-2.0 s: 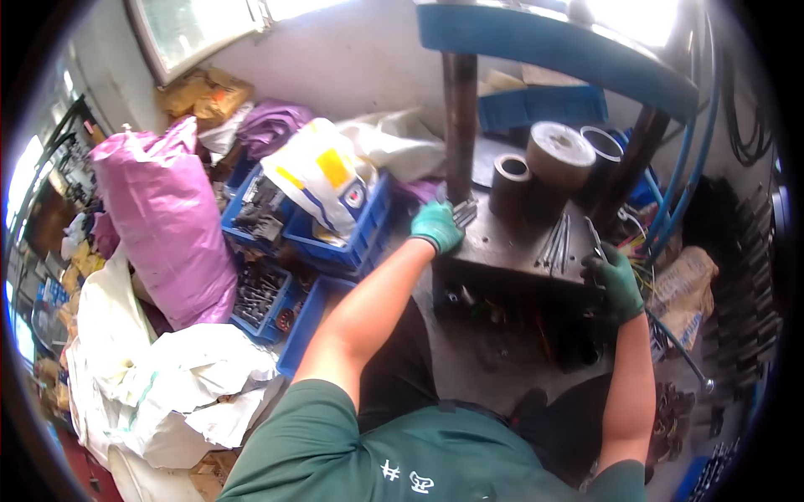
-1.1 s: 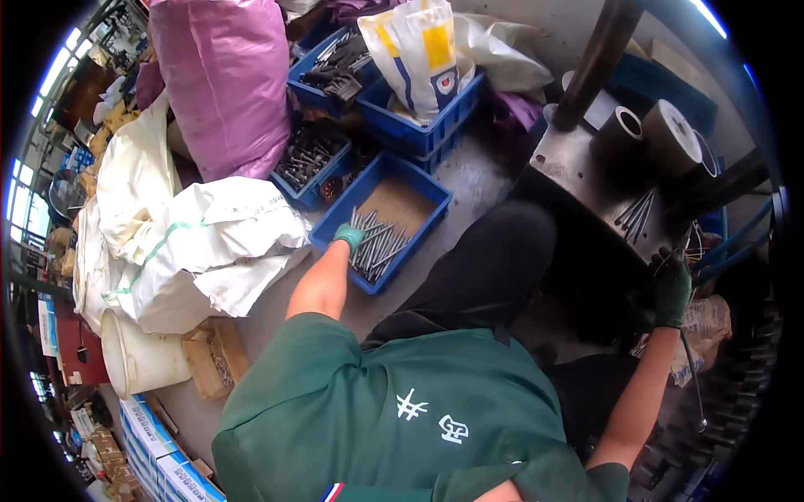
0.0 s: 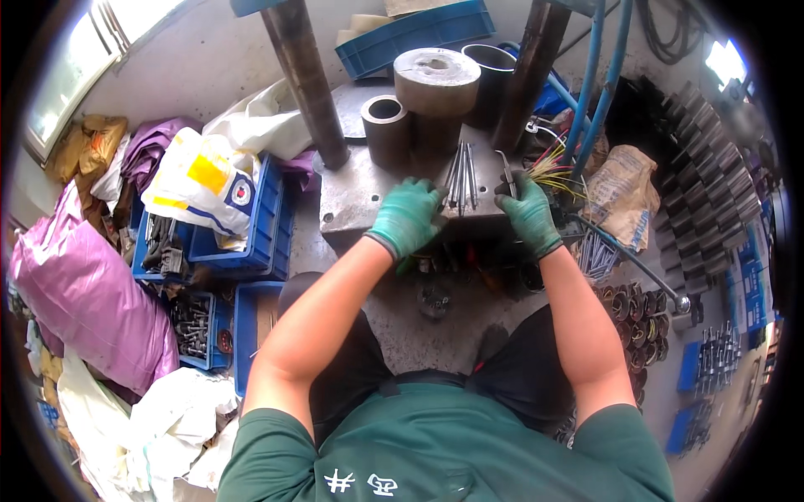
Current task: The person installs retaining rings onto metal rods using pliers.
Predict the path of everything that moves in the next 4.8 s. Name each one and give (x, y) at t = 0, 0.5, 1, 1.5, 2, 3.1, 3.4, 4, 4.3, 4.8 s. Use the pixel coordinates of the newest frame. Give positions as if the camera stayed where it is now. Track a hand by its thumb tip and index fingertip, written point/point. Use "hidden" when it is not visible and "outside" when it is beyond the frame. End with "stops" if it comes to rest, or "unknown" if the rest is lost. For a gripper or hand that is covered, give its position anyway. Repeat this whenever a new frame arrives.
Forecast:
bent-nose retaining ring pliers: (509, 177) (512, 185) (472, 195) (485, 190) (498, 193) (523, 181) (472, 195) (449, 206) (449, 205) (479, 194)
metal rod: (450, 177) (440, 196) (391, 176) (413, 189) (413, 185) (402, 172) (397, 174) (400, 191) (403, 189) (425, 195)
left hand: (441, 220)/(442, 192) (426, 217)/(421, 200) (389, 196)/(398, 181) (407, 198)/(406, 183) (410, 191)/(403, 181) (401, 182)/(401, 172) (410, 185)/(412, 183) (413, 192)/(417, 193) (416, 194)/(417, 193) (412, 200)/(414, 195)
right hand: (497, 197)/(503, 179) (501, 202)/(504, 187) (466, 203)/(467, 187) (475, 201)/(478, 184) (486, 205)/(489, 188) (510, 193)/(502, 184) (483, 223)/(478, 183) (476, 218)/(454, 189) (473, 217)/(453, 190) (484, 212)/(478, 183)

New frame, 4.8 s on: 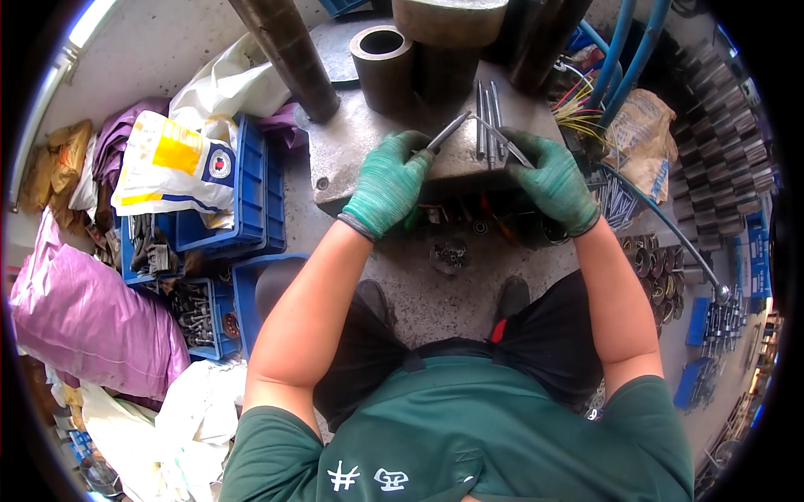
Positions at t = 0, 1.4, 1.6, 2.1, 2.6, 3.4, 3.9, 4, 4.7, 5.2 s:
bent-nose retaining ring pliers: (506, 143) (481, 182) (478, 182) (478, 179) (476, 173) (506, 138) (466, 183) (471, 181) (534, 137) (480, 165)
metal rod: (435, 143) (464, 159) (461, 155) (461, 152) (446, 133) (388, 110) (403, 121) (410, 134) (440, 183) (407, 146)
left hand: (423, 153)/(424, 145) (442, 157)/(461, 147) (437, 158)/(459, 149) (437, 152)/(453, 140) (419, 131)/(447, 126) (377, 127)/(391, 100) (400, 134)/(396, 112) (408, 144)/(401, 124) (430, 183)/(437, 165) (424, 163)/(430, 154)
right hand: (514, 166)/(503, 130) (502, 211)/(475, 183) (498, 209)/(470, 182) (497, 206)/(470, 172) (490, 205)/(469, 176) (503, 168)/(493, 159) (480, 194)/(470, 171) (486, 191)/(469, 166) (518, 162)/(510, 129) (516, 184)/(487, 148)

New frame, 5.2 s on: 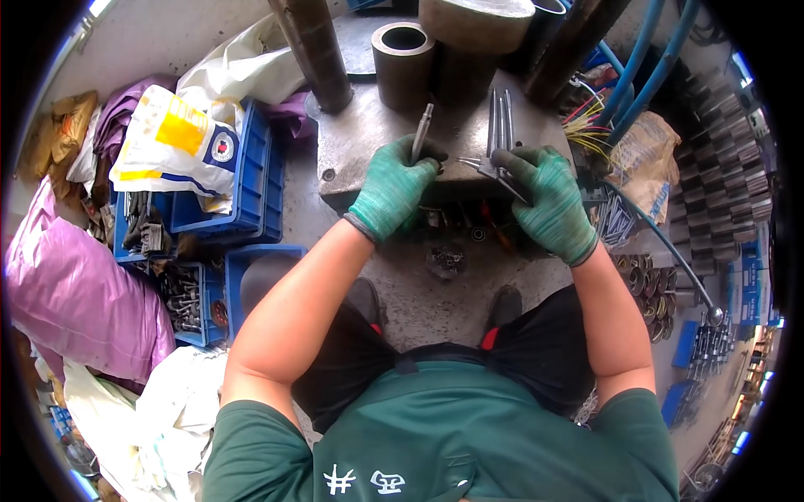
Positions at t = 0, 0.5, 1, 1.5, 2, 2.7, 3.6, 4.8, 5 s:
bent-nose retaining ring pliers: (490, 171) (478, 177) (516, 154) (499, 182) (491, 190) (490, 191) (515, 130) (553, 140) (562, 139)
metal rod: (418, 144) (423, 147) (434, 141) (456, 167) (457, 174) (451, 175) (338, 108) (351, 140) (351, 140)
metal rod: (509, 120) (509, 120) (509, 120) (509, 120) (509, 120) (509, 120) (509, 120) (438, 133) (440, 135)
left hand: (434, 164)/(440, 155) (437, 166)/(443, 159) (428, 151)/(430, 135) (443, 166)/(454, 152) (444, 173)/(456, 164) (440, 174)/(456, 165) (336, 130)/(346, 102) (422, 145)/(434, 126) (423, 143)/(427, 129)
right hand: (523, 193)/(499, 154) (513, 191)/(487, 161) (520, 183)/(515, 146) (515, 204)/(501, 168) (509, 213)/(492, 178) (508, 215)/(491, 177) (513, 147)/(523, 133) (532, 143)/(524, 138) (542, 139)/(535, 134)

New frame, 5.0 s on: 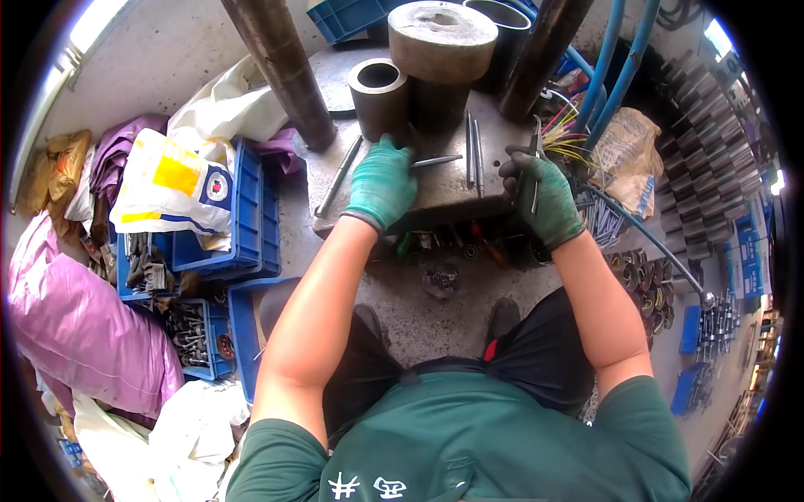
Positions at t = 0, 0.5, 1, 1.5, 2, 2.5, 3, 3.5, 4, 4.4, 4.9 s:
bent-nose retaining ring pliers: (538, 153) (544, 158) (517, 166) (490, 165) (483, 168) (439, 198) (498, 135) (448, 180) (458, 174) (487, 170) (479, 196)
metal rod: (422, 163) (428, 222) (404, 154) (437, 168) (431, 168) (398, 161) (379, 166) (378, 164) (393, 157) (414, 169) (446, 181)
left hand: (407, 172)/(409, 158) (414, 213)/(417, 198) (428, 170)/(432, 162) (457, 195)/(454, 183) (449, 195)/(451, 183) (420, 175)/(424, 171) (405, 167)/(410, 169) (401, 167)/(407, 169) (404, 167)/(411, 167) (408, 182)/(408, 166) (430, 198)/(435, 174)
right hand: (518, 156)/(512, 151) (525, 162)/(517, 154) (493, 178)/(491, 166) (468, 191)/(465, 180) (463, 192)/(464, 178) (450, 199)/(444, 189) (477, 154)/(478, 130) (480, 196)/(452, 163) (482, 192)/(459, 161) (492, 186)/(482, 156) (493, 218)/(475, 185)

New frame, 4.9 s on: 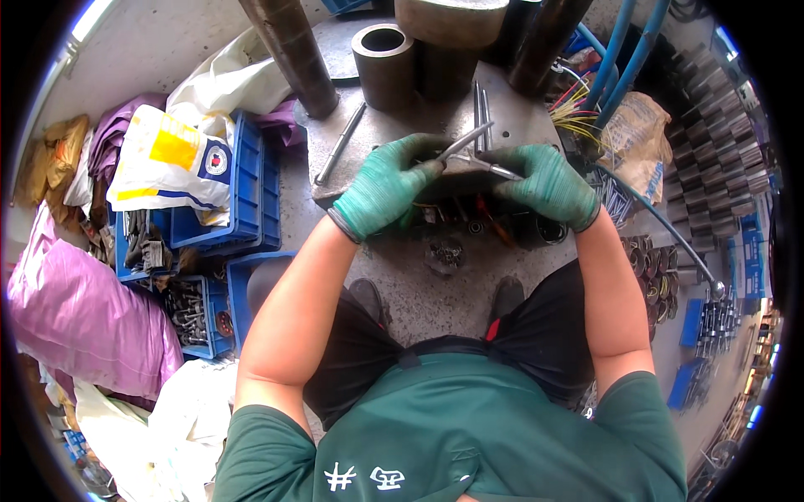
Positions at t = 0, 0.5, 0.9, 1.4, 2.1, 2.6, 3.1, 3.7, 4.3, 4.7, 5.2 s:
bent-nose retaining ring pliers: (487, 167) (483, 173) (474, 175) (461, 167) (454, 169) (450, 183) (499, 134) (485, 140) (451, 151) (474, 146) (506, 142)
metal rod: (454, 148) (458, 149) (456, 149) (434, 130) (392, 116) (386, 126) (431, 136) (401, 128) (379, 127) (396, 124) (427, 138)
left hand: (436, 166)/(441, 142) (432, 156)/(449, 143) (425, 158)/(449, 144) (405, 131)/(431, 119) (390, 128)/(402, 101) (401, 146)/(406, 115) (456, 159)/(455, 143) (428, 135)/(432, 140) (406, 133)/(410, 131) (410, 133)/(415, 130) (412, 152)/(418, 129)
right hand: (502, 190)/(483, 155) (498, 195)/(476, 170) (493, 199)/(473, 173) (475, 198)/(457, 170) (465, 173)/(462, 154) (463, 180)/(463, 169) (471, 154)/(469, 148) (471, 165)/(463, 137) (485, 167)/(457, 134) (488, 164)/(472, 133) (508, 162)/(499, 127)

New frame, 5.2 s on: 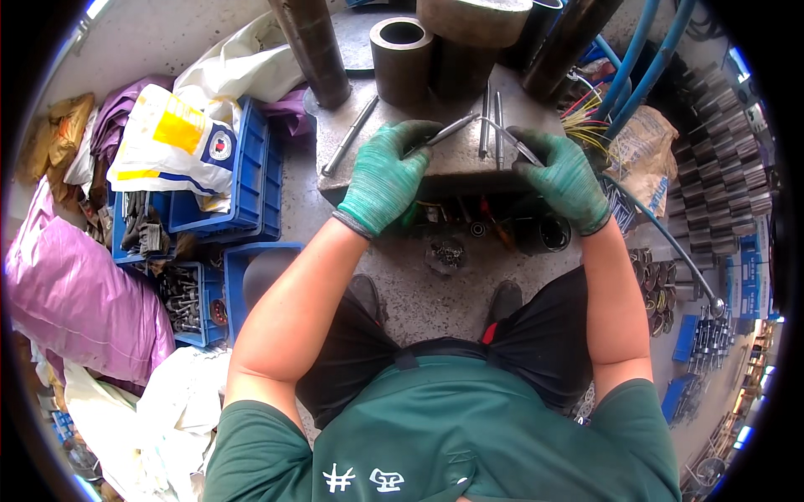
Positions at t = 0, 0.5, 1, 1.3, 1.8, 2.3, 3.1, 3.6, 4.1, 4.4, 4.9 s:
bent-nose retaining ring pliers: (519, 146) (493, 176) (495, 172) (531, 129) (500, 119) (546, 112) (547, 135) (564, 140) (529, 155) (489, 158) (467, 159)
metal rod: (440, 136) (459, 158) (445, 163) (395, 118) (352, 116) (349, 121) (345, 129) stops
metal rod: (499, 129) (499, 129) (499, 129) (499, 129) (521, 131) (542, 113) (453, 127) (468, 196) (420, 119) stops
left hand: (424, 149)/(431, 126) (441, 158)/(448, 152) (441, 156)/(455, 159) (402, 136)/(402, 128) (349, 132)/(345, 108) (399, 130)/(402, 99) (428, 144)/(422, 128) (436, 185)/(438, 170) (424, 146)/(427, 147) stops
right hand: (519, 166)/(513, 130) (509, 201)/(490, 166) (505, 200)/(485, 164) (517, 146)/(520, 131) (510, 140)/(513, 129) (530, 134)/(529, 129) (532, 141)/(524, 130) (550, 142)/(543, 125) (520, 177)/(518, 129) (512, 182)/(493, 135) (495, 183)/(475, 142)

